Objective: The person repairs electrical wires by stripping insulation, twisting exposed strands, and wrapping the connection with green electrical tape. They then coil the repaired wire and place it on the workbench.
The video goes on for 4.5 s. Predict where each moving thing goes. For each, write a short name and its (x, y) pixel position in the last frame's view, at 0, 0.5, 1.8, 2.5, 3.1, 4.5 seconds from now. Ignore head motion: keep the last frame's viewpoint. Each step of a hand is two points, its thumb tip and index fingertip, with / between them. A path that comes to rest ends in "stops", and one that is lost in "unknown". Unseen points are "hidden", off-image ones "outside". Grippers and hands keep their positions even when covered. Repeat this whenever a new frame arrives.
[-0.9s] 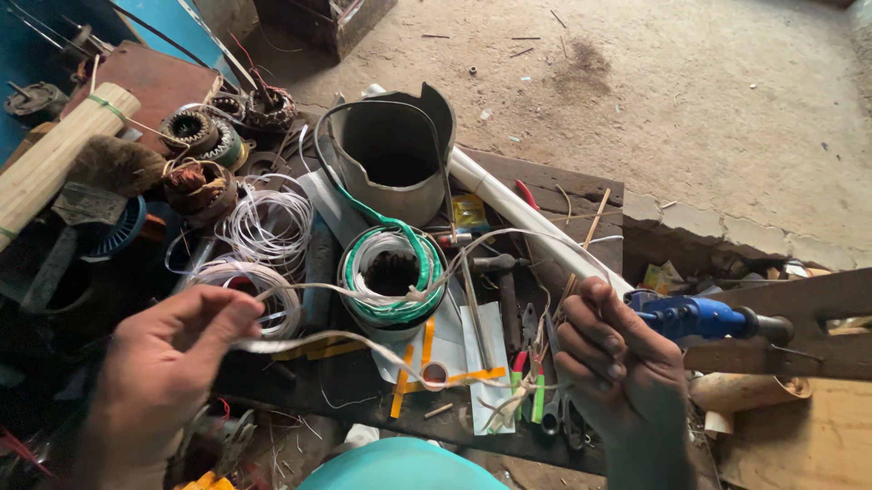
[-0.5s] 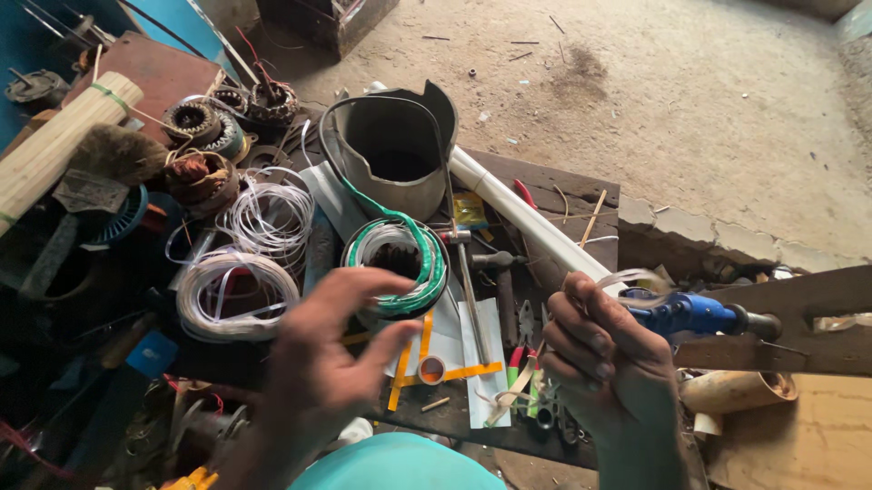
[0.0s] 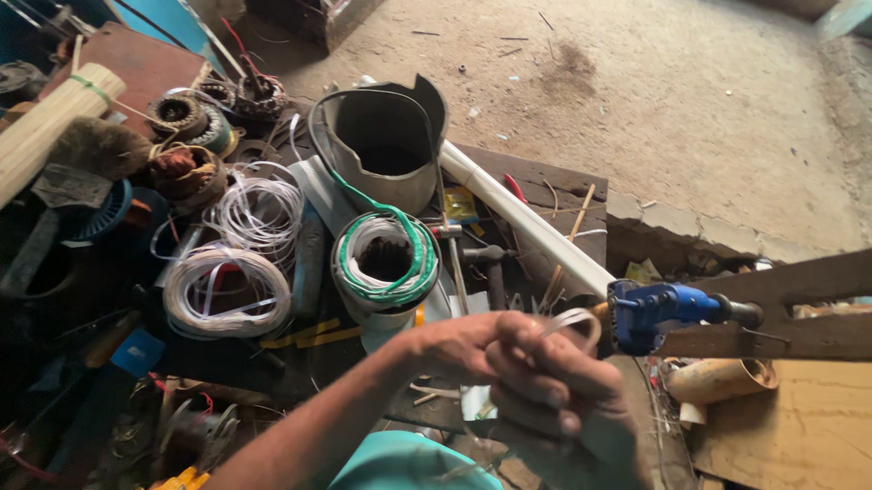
beige binding cord: (570, 321) (519, 314) (461, 355) (463, 353) (539, 281) (538, 309)
loose white plastic ribbon: (256, 215) (256, 215) (256, 215) (256, 215) (256, 215) (267, 274)
left hand: (528, 390)/(562, 357) (432, 337)/(450, 320) (436, 342)/(433, 336) (454, 358)/(456, 335) (238, 295)/(228, 286) (213, 307)/(244, 292)
right hand: (559, 337)/(539, 350) (674, 338)/(654, 341) (479, 351)/(491, 334) (483, 356)/(478, 344) (645, 289)/(652, 271) (325, 260)/(301, 220)

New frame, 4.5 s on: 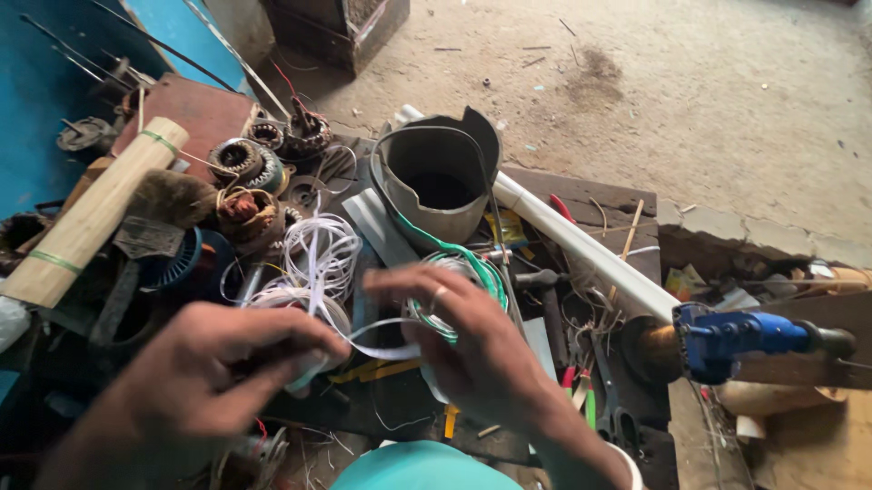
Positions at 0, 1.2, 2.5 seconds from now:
loose white plastic ribbon: (341, 333) (326, 408) (572, 464)
left hand: (296, 376)/(327, 360) (96, 431)/(99, 407) outside/(578, 454)

